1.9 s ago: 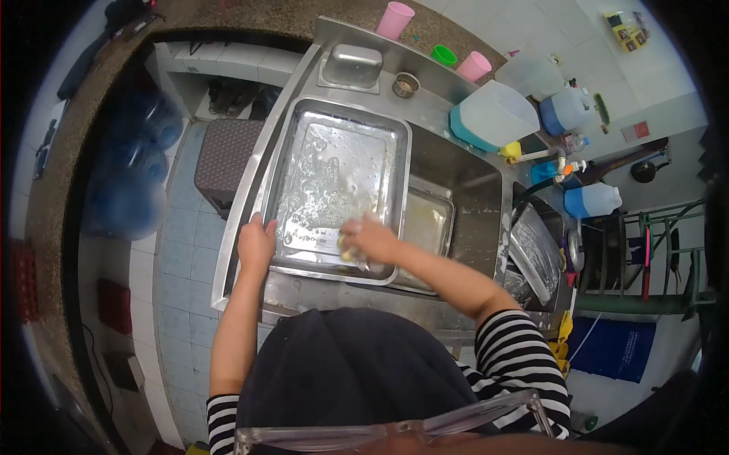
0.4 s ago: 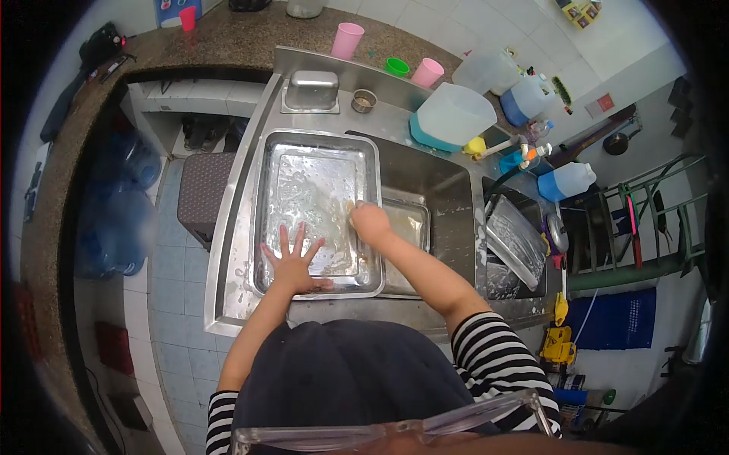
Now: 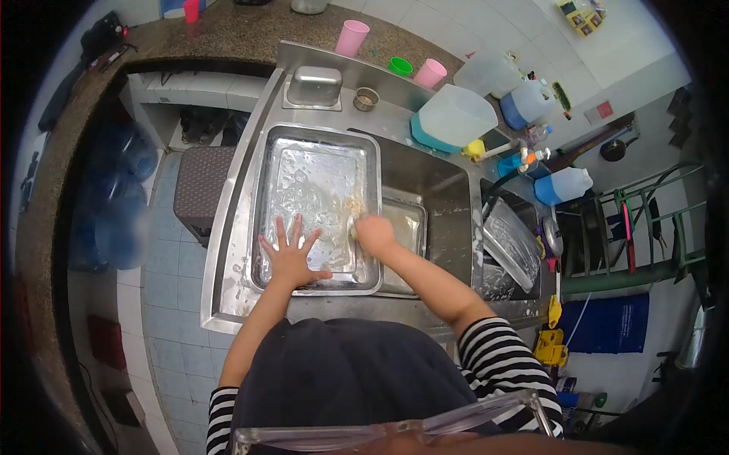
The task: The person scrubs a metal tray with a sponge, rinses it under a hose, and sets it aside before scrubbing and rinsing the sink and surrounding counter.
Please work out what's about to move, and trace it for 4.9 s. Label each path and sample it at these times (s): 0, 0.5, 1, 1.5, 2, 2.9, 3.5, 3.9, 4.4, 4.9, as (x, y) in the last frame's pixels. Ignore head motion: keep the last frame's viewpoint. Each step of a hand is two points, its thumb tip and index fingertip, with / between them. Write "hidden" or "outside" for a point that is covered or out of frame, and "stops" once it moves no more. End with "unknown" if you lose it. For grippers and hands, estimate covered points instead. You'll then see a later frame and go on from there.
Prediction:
yellow sponge: (354, 229) (351, 211) (342, 194) (359, 243) (357, 207) (349, 161) (359, 144) (363, 229) (356, 149) (343, 134)
right hand: (362, 237)/(362, 238) (358, 225)/(359, 225) (351, 190)/(355, 178) (354, 271)/(350, 262) (359, 219)/(362, 212) (351, 165)/(353, 164) (357, 154)/(353, 148) (355, 246)/(358, 244) (354, 162)/(360, 148) (330, 143)/(343, 123)

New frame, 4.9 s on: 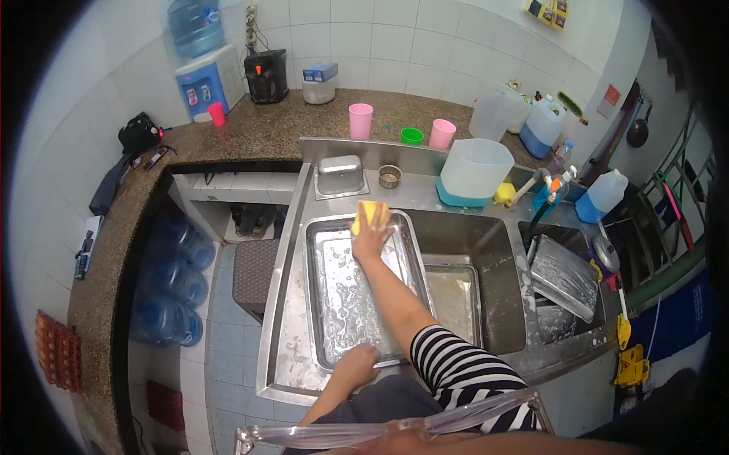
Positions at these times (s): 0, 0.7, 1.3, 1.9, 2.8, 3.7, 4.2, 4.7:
rectangular steel tray: (364, 289) (361, 289) (369, 284) (449, 250) (459, 284) (460, 282) (454, 280) (463, 259)
yellow sponge: (369, 216) (347, 209) (442, 343) (556, 226) (504, 250) (510, 235) (505, 214) (494, 257)
left hand: (377, 369)/(373, 360) (376, 369)/(370, 361) (380, 367)/(375, 363) (517, 279)/(506, 283) (492, 278)/(491, 281) (477, 301)/(467, 298) (463, 301)/(445, 293) (474, 293)/(462, 275)
right hand: (359, 226)/(367, 205) (348, 196)/(351, 200) (438, 355)/(436, 348) (548, 235)/(555, 225) (502, 263)/(500, 259) (507, 226)/(505, 229) (502, 216)/(501, 213) (486, 270)/(492, 256)

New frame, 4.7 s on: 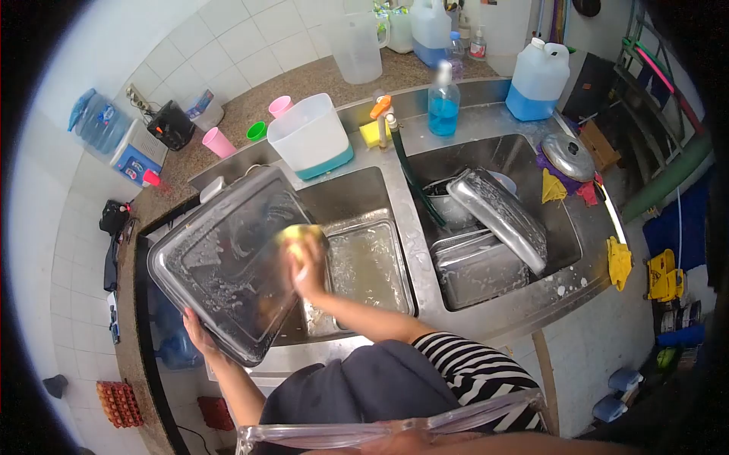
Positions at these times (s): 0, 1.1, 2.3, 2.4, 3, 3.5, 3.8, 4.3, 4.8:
rectangular steel tray: (233, 264) (489, 209) (504, 198) stops
yellow sponge: (300, 239) (532, 269) (381, 151) (312, 113) (310, 122) (309, 128) (308, 130) (277, 115) (387, 238)
rectangular steel tray: (367, 274) (367, 274) (367, 274) (367, 274) (363, 272) (364, 272) (360, 272) (339, 259) (288, 259)
left hand: (184, 309)/(193, 292) (464, 207)/(454, 198) (338, 304)/(328, 300) (336, 302)/(329, 298) (326, 301)/(328, 300) (337, 304)/(333, 299) (335, 303)/(333, 301) (320, 284)/(320, 280) (277, 301)/(276, 298)
right hand: (291, 256)/(293, 241) (551, 263)/(541, 250) (379, 137)/(386, 123) (305, 120)/(308, 94) (329, 153)/(338, 151) (320, 146)/(320, 150) (309, 135)/(300, 143) (292, 111)/(267, 102) (395, 234)/(389, 213)

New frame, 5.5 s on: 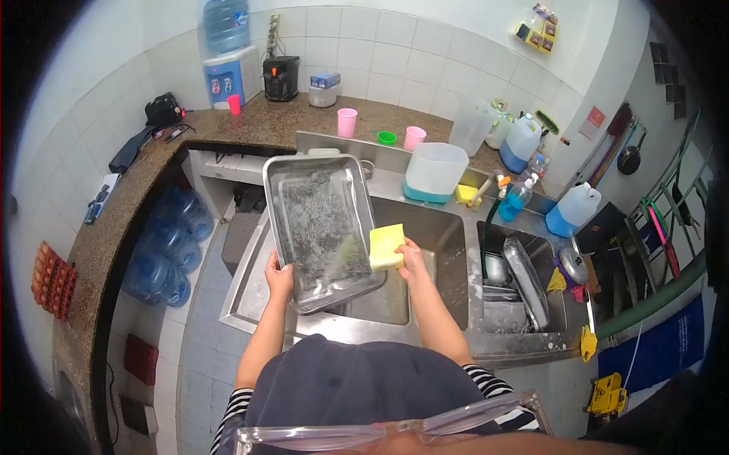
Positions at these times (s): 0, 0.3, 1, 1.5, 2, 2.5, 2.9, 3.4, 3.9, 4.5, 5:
yellow sponge: (386, 247) (345, 251) (297, 220) (278, 227) (274, 232) (309, 213) (318, 188) (299, 196) (284, 193) (275, 225) (274, 257)
rectangular steel tray: (323, 231) (313, 253) (308, 251) (308, 251) (305, 246) (304, 248) (301, 251) (304, 245) (304, 246) stops
left hand: (288, 267)/(286, 250) (269, 269)/(270, 260) (290, 266)/(282, 247) (289, 263)/(288, 246) (263, 246)/(256, 236) (264, 251)/(258, 248) (264, 257)/(256, 248) (265, 256)/(257, 249) (265, 254)/(257, 248) (265, 254)/(260, 249) (268, 239)/(265, 246)
right hand: (395, 251)/(396, 236) (351, 252)/(357, 237) (298, 228)/(294, 212) (285, 232)/(277, 223) (282, 239)/(272, 230) (310, 216)/(304, 210) (320, 191)/(321, 182) (277, 182)/(281, 188) (291, 198)/(284, 186) (279, 235)/(275, 221) (278, 270)/(272, 258)

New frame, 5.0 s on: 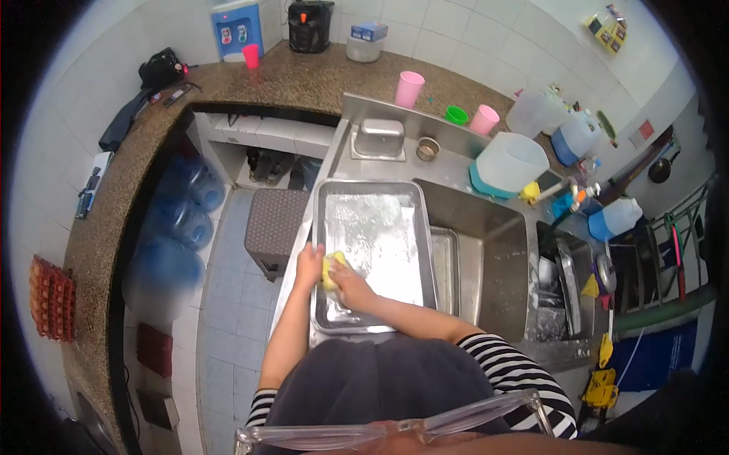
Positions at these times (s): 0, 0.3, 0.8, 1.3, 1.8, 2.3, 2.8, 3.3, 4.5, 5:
yellow sponge: (331, 271) (326, 318) (390, 292) (359, 296) (342, 286) (367, 273) (361, 273) (362, 277) (397, 317) (412, 242)
rectangular steel tray: (372, 255) (374, 257) (373, 255) (369, 255) (371, 252) (365, 259) (359, 273) (359, 272) (363, 266) (366, 267)
left hand: (321, 245)/(315, 252) (322, 245)/(313, 243) (322, 244)/(313, 237) (319, 244)/(308, 236) (322, 240)/(311, 234) (311, 262)/(298, 251) (314, 306)/(297, 292) (310, 311)/(295, 297) (312, 271)/(298, 257) (314, 267)/(302, 261)
right hand: (339, 288)/(330, 272) (337, 326)/(325, 317) (395, 307)/(389, 284) (368, 309)/(350, 304) (356, 305)/(334, 298) (366, 293)/(349, 278) (361, 291)/(343, 279) (363, 295)/(343, 282) (408, 327)/(404, 327) (405, 257)/(402, 245)

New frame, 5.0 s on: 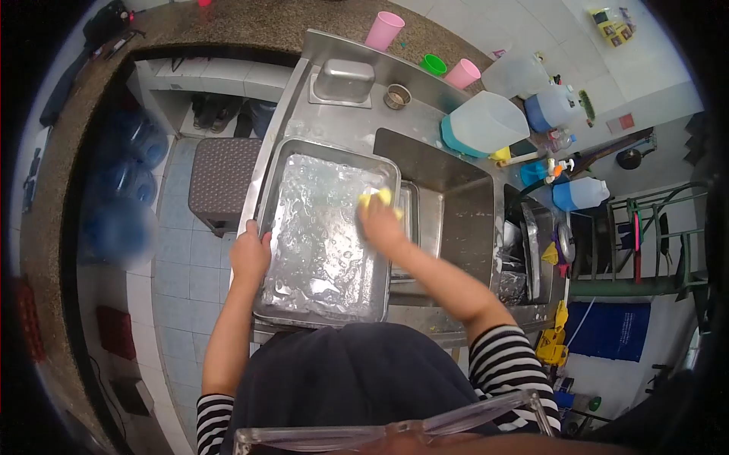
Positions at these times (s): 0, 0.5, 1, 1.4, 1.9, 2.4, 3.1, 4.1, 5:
yellow sponge: (378, 202) (368, 171) (375, 157) (378, 247) (451, 267) (482, 259) (346, 198) (354, 239) (430, 175)
rectangular steel tray: (327, 232) (324, 234) (330, 230) (328, 234) (387, 227) (460, 257) (365, 203) (375, 207) (371, 213)
left hand: (267, 236)/(253, 229) (268, 243)/(254, 231) (267, 240)/(255, 235) (269, 236)/(257, 233) (318, 223)/(309, 210) (431, 208)/(446, 217) (304, 228)/(305, 235) (313, 230)/(319, 242) (313, 229)/(319, 240)
right hand: (370, 219)/(367, 205) (350, 185)/(358, 163) (361, 175)/(357, 157) (372, 266)/(372, 247) (441, 270)/(444, 258) (465, 283)/(467, 272) (360, 212)/(354, 200) (355, 250)/(349, 245) (427, 173)/(428, 166)

